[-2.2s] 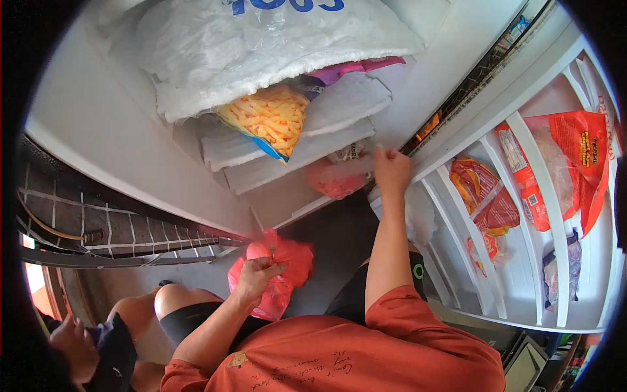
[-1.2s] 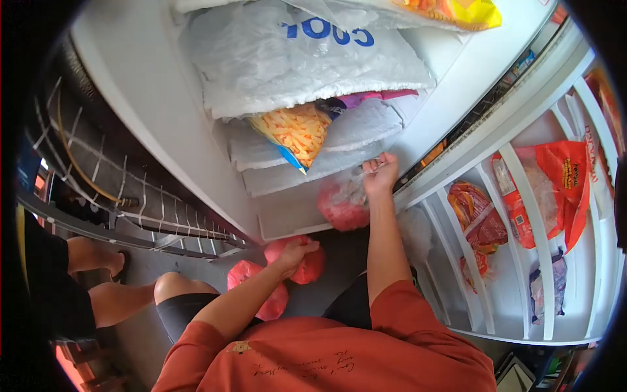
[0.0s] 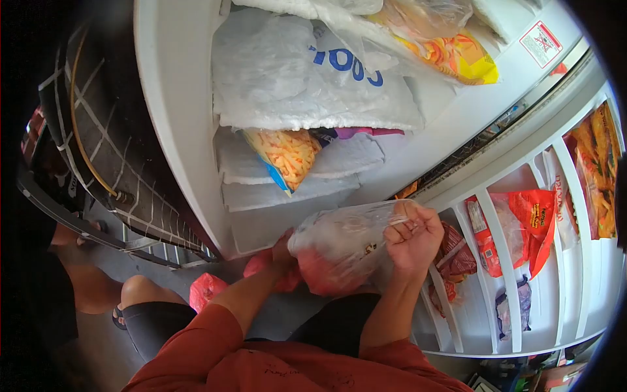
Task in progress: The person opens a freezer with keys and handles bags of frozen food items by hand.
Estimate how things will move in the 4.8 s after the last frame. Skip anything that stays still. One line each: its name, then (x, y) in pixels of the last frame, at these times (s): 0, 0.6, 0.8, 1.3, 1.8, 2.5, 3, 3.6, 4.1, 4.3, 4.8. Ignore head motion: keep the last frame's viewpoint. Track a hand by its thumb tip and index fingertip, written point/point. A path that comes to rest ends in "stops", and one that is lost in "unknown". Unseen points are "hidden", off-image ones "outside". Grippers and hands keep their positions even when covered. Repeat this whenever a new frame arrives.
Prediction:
red plastic bag of food: (268, 270) (267, 272) (257, 275) (265, 273) (252, 279) (254, 278) (257, 279) (255, 281) stops
translucent white bag with pink contents: (340, 249) (329, 257) (328, 264) (328, 263) (308, 286) (313, 288) (307, 289) (309, 290) (301, 291) (310, 281) (310, 280)
white plastic freezer drawer: (269, 226) (269, 226) (269, 226) (269, 226) (269, 226) (269, 226) (269, 226) (285, 226) (284, 222) stops
left hand: (297, 243)/(293, 242) (283, 269)/(280, 269) (286, 272)/(282, 270) (277, 252)/(280, 252) (285, 286)/(290, 292) (283, 287)/(283, 287) (283, 290)/(290, 295) (288, 300)/(291, 304) (286, 303)/(287, 304) stops
right hand: (421, 206)/(421, 225) (379, 238)/(384, 255) (379, 237)/(385, 255) (358, 255)/(368, 269) (297, 288)/(300, 290) (281, 302)/(282, 296) (313, 242)/(307, 254) (286, 232)/(286, 233) (286, 224)/(288, 223) (270, 234)/(270, 232) (263, 231)/(264, 230)

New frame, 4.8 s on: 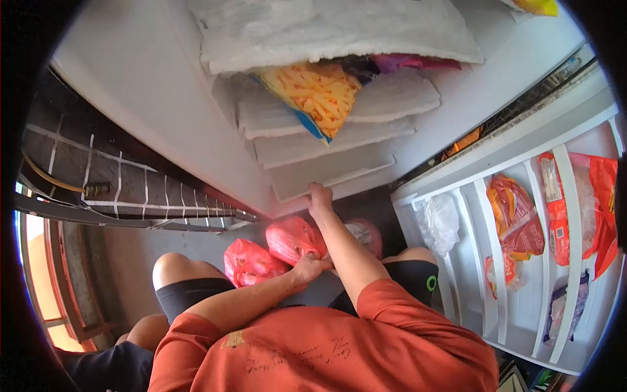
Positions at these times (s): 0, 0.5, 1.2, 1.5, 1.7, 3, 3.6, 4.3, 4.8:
red plastic bag of food: (294, 240) (296, 241) (300, 238) (310, 244) (308, 249) (302, 243) (301, 240) (299, 235) (297, 235)
white plastic freezer drawer: (331, 171) (332, 173) (334, 177) (339, 183) (342, 192) (333, 176) stops
left hand: (330, 267)/(329, 265) (337, 261)/(330, 268) (334, 265)/(330, 267) (337, 266)/(337, 269) (336, 272)/(333, 275) (337, 279)/(337, 277) (335, 278)/(340, 270) (335, 243)/(329, 244) (334, 259)/(331, 253)
right hand: (308, 186)/(309, 184) (313, 180)/(309, 179) (316, 183)/(315, 183) (324, 206)/(323, 209) (334, 217)/(328, 221) (321, 184)/(319, 191) (317, 177)/(319, 181) (333, 232)/(333, 235) (316, 236)/(318, 248)

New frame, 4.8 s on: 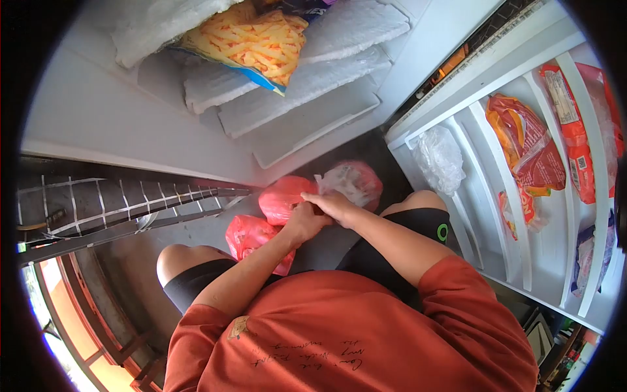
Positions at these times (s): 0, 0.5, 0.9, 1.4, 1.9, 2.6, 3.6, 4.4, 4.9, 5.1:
red plastic bag of food: (286, 199) (290, 202) (290, 202) (292, 202) (284, 198) (283, 202) (283, 207) (276, 210) stops
red plastic bag of food: (257, 242) (257, 242) (264, 245) (264, 239) (282, 245) (284, 246) (284, 240) (277, 236) (283, 238) (283, 240)
translucent white bag with pink contents: (351, 186) (350, 189) (350, 189) (350, 189) (350, 189) (350, 191) (348, 203) stops
left hand: (329, 217)/(326, 211) (268, 225)/(264, 212) (243, 257)/(233, 253) (269, 225)/(273, 226) (317, 223)/(319, 213) (314, 214)/(324, 215) (313, 211)/(329, 206) stops
right hand: (306, 195)/(313, 208) (308, 200)/(314, 199) (314, 198)/(320, 193) (323, 202)/(328, 195) (307, 210)/(315, 201) (311, 190)/(319, 194) unknown

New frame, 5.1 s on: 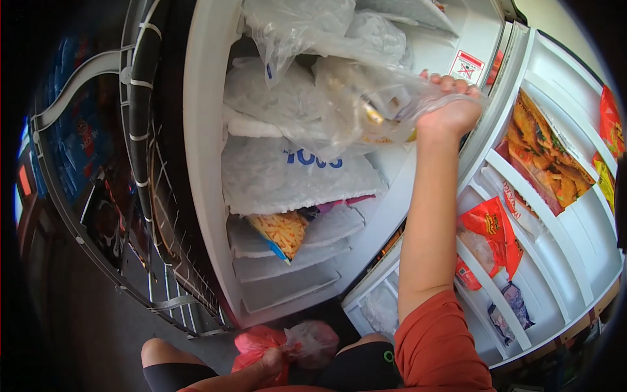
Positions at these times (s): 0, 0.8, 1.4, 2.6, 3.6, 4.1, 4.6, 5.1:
red plastic bag of food: (259, 342) (259, 338) (258, 336) (247, 334) stops
translucent white bag with pink contents: (312, 344) (311, 341) (309, 341) (302, 350) (299, 328) (296, 353) (307, 359) hidden
clear plastic bag with small packets: (372, 102) (440, 129) (452, 231) (293, 327) (300, 346) (305, 336) (302, 340) (307, 347)
left hand: (291, 347)/(299, 346) (292, 349)/(299, 349) (293, 347)/(299, 345) (281, 341)/(281, 339) (273, 336)/(279, 334) (269, 338)/(272, 342) stops
right hand: (467, 87)/(458, 89) (513, 118)/(510, 101) (535, 149)/(533, 165) (319, 307)/(322, 314) (322, 342)/(325, 343) (321, 305)/(325, 309) (284, 332)/(288, 326) (279, 332)/(280, 324)

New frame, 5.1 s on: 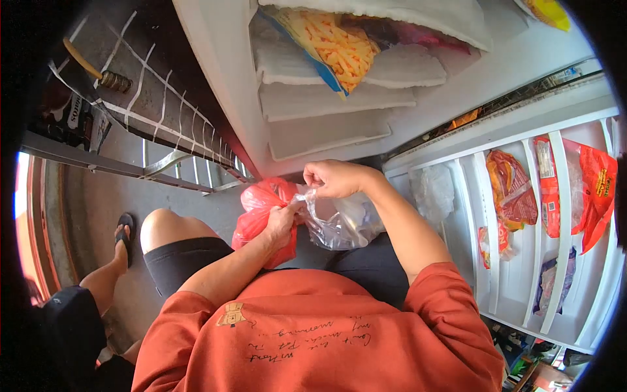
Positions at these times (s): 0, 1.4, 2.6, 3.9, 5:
red plastic bag of food: (264, 235) (272, 236) (267, 241) (276, 242) (274, 240)
translucent white bag with pink contents: hidden (347, 218) (335, 222) stops
clear plastic bag with small packets: (341, 220) (338, 182) (332, 189) stops
blue and yellow bag of crinkle-cut fries: (328, 46) (328, 46) (337, 57) (347, 58) (403, 106)
left hand: (300, 201)/(304, 205) (296, 191)/(316, 194) (306, 210)/(313, 209) stops
right hand: (311, 196)/(313, 184) (304, 208)/(302, 193) (370, 32)/(365, 33) (400, 35)/(396, 31) (427, 83)/(423, 80)

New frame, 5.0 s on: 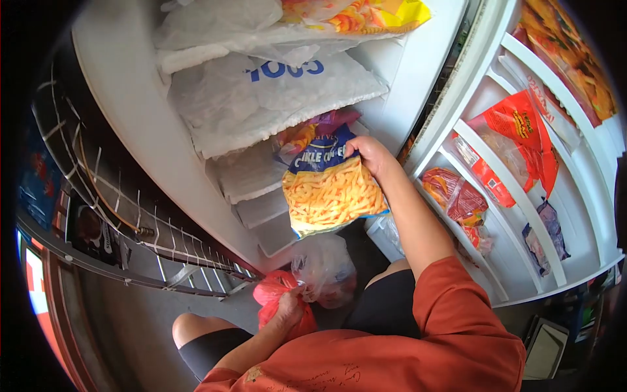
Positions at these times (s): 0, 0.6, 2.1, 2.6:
red plastic bag of food: (273, 287) (270, 285) (134, 343) (69, 337)
red plastic bag of food: (285, 318) (282, 315) outside hidden
translucent white bag with pink contents: (334, 290) (331, 286) (395, 377) outside
clear plastic bag with small packets: (321, 264) (320, 265) (334, 307) (204, 368)
blue and yellow bag of crinkle-cut fries: (330, 182) (349, 194) (483, 328) outside
left hand: (302, 285)/(308, 286) (302, 289)/(305, 289) outside outside
right hand: (345, 152)/(342, 151) (373, 189)/(361, 154) (535, 353)/(528, 338) outside

